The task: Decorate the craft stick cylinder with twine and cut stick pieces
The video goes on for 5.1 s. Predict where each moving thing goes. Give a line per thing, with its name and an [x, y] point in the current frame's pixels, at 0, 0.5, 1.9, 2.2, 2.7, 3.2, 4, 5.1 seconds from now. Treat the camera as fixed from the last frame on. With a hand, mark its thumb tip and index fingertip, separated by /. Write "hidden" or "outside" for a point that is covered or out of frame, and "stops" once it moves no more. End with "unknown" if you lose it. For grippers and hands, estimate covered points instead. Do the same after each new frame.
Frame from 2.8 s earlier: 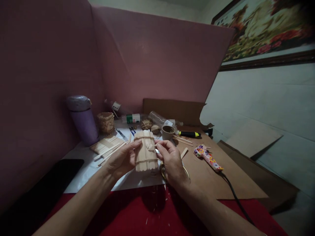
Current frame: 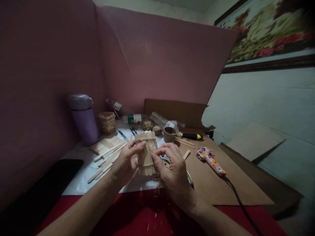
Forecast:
craft stick cylinder with twine bands: [147, 153] [149, 156] [147, 154] [147, 151] [147, 152] [147, 155] [147, 154] [144, 160]
left hand: [148, 143]/[147, 140] [154, 149]/[151, 140] [152, 148]/[151, 140] [153, 149]/[150, 140] [147, 145]/[147, 138] [147, 144]/[147, 140] [151, 148]/[149, 138] [145, 146]/[140, 142]
right hand: [154, 154]/[155, 159] [154, 152]/[157, 159] [154, 158]/[152, 157] [156, 159]/[154, 158] [157, 160]/[155, 160] [155, 158]/[155, 162] [155, 157]/[155, 160] [155, 150]/[156, 156]

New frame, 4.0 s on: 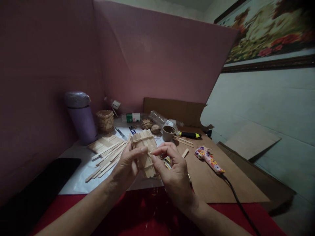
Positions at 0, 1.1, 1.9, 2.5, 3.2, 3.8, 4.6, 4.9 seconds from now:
craft stick cylinder with twine bands: [146, 153] [142, 158] [142, 170] stops
gold-handled scissors: [167, 162] [167, 162] [166, 164] [181, 168] [174, 186] [172, 184] [170, 181] [168, 182]
small cut craft stick piece: [150, 154] [154, 148] [147, 145] [147, 146] [150, 150] stops
left hand: [150, 146]/[147, 136] [144, 144]/[138, 140] [150, 144]/[147, 146] [148, 145]/[146, 146] [154, 151]/[150, 153] stops
right hand: [154, 156]/[153, 158] [154, 149]/[155, 155] [171, 166]/[176, 169] [172, 179]/[171, 171] [175, 195]/[159, 183] [171, 193]/[158, 183] [167, 192]/[159, 184] [163, 195]/[157, 188]

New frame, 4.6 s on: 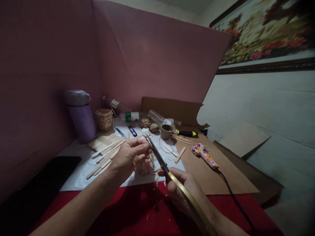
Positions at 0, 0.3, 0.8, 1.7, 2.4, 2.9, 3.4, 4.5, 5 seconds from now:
left hand: [153, 144]/[148, 148] [155, 146]/[149, 148] [155, 145]/[148, 147] [154, 145]/[150, 145] [155, 147]/[149, 150] [155, 151]/[149, 155] [152, 151]/[147, 155] [154, 150]/[147, 152] [156, 151]/[148, 155]
right hand: [168, 183]/[159, 179] [164, 186]/[157, 182] [169, 186]/[160, 176] [163, 188]/[156, 180] [171, 190]/[158, 180] [167, 195]/[158, 180] [167, 195]/[157, 179] [154, 193]/[158, 188] [157, 198]/[161, 185]

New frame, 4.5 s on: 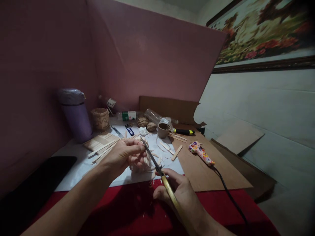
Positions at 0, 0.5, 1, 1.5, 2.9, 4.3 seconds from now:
craft stick cylinder with twine bands: [140, 165] [140, 165] [140, 165] [140, 165] [140, 165] [140, 155]
gold-handled scissors: [163, 176] [163, 175] [163, 175] [162, 175] [172, 156] [166, 155]
small cut craft stick piece: [145, 146] [145, 147] [146, 148] [146, 148] [147, 147] [153, 143]
left hand: [150, 149]/[143, 151] [151, 150]/[144, 154] [152, 150]/[144, 153] [152, 150]/[144, 153] [151, 146]/[145, 150] [135, 141]/[135, 142]
right hand: [149, 191]/[154, 186] [152, 196]/[157, 183] [148, 193]/[153, 182] [147, 192]/[153, 179] [168, 160]/[170, 159] [155, 144]/[153, 148]

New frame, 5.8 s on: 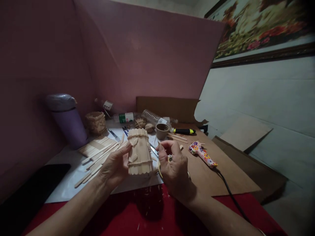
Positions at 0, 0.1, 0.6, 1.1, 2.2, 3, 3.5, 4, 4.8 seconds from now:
craft stick cylinder with twine bands: [139, 151] [138, 152] [140, 155] [140, 155] [141, 155] stops
small cut craft stick piece: [159, 144] [157, 144] [148, 153] [148, 158] [146, 157] [148, 158] [146, 158] stops
left hand: [135, 143]/[139, 141] [132, 142]/[140, 141] [137, 143]/[145, 145] [144, 147]/[143, 139] [143, 150]/[141, 139] [148, 154]/[142, 140] [146, 150]/[141, 141] [147, 153]/[144, 141] [148, 155]/[145, 143]
right hand: [161, 146]/[159, 148] [160, 148]/[158, 149] [153, 156]/[150, 158] [151, 160]/[149, 166] [150, 161]/[149, 166] [151, 162]/[150, 167] [149, 161]/[148, 167] [151, 161]/[150, 168] [150, 160]/[147, 165]

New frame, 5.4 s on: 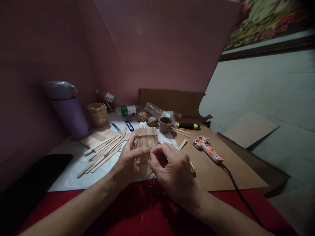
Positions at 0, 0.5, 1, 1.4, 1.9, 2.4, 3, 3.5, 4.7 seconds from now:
small cut craft stick piece: [151, 151] [149, 151] [150, 151] [150, 150] [153, 145] [151, 146] [149, 148] [151, 149] [149, 151]
left hand: [153, 147]/[148, 134] [152, 145]/[147, 134] [150, 146]/[145, 133] stops
right hand: [155, 153]/[153, 159] [154, 153]/[148, 153] [153, 153]/[149, 155] [153, 150]/[152, 155] [153, 142]/[156, 140] [151, 146]/[153, 147] [155, 152]/[152, 156] [155, 149]/[154, 156] [153, 152]/[152, 158]

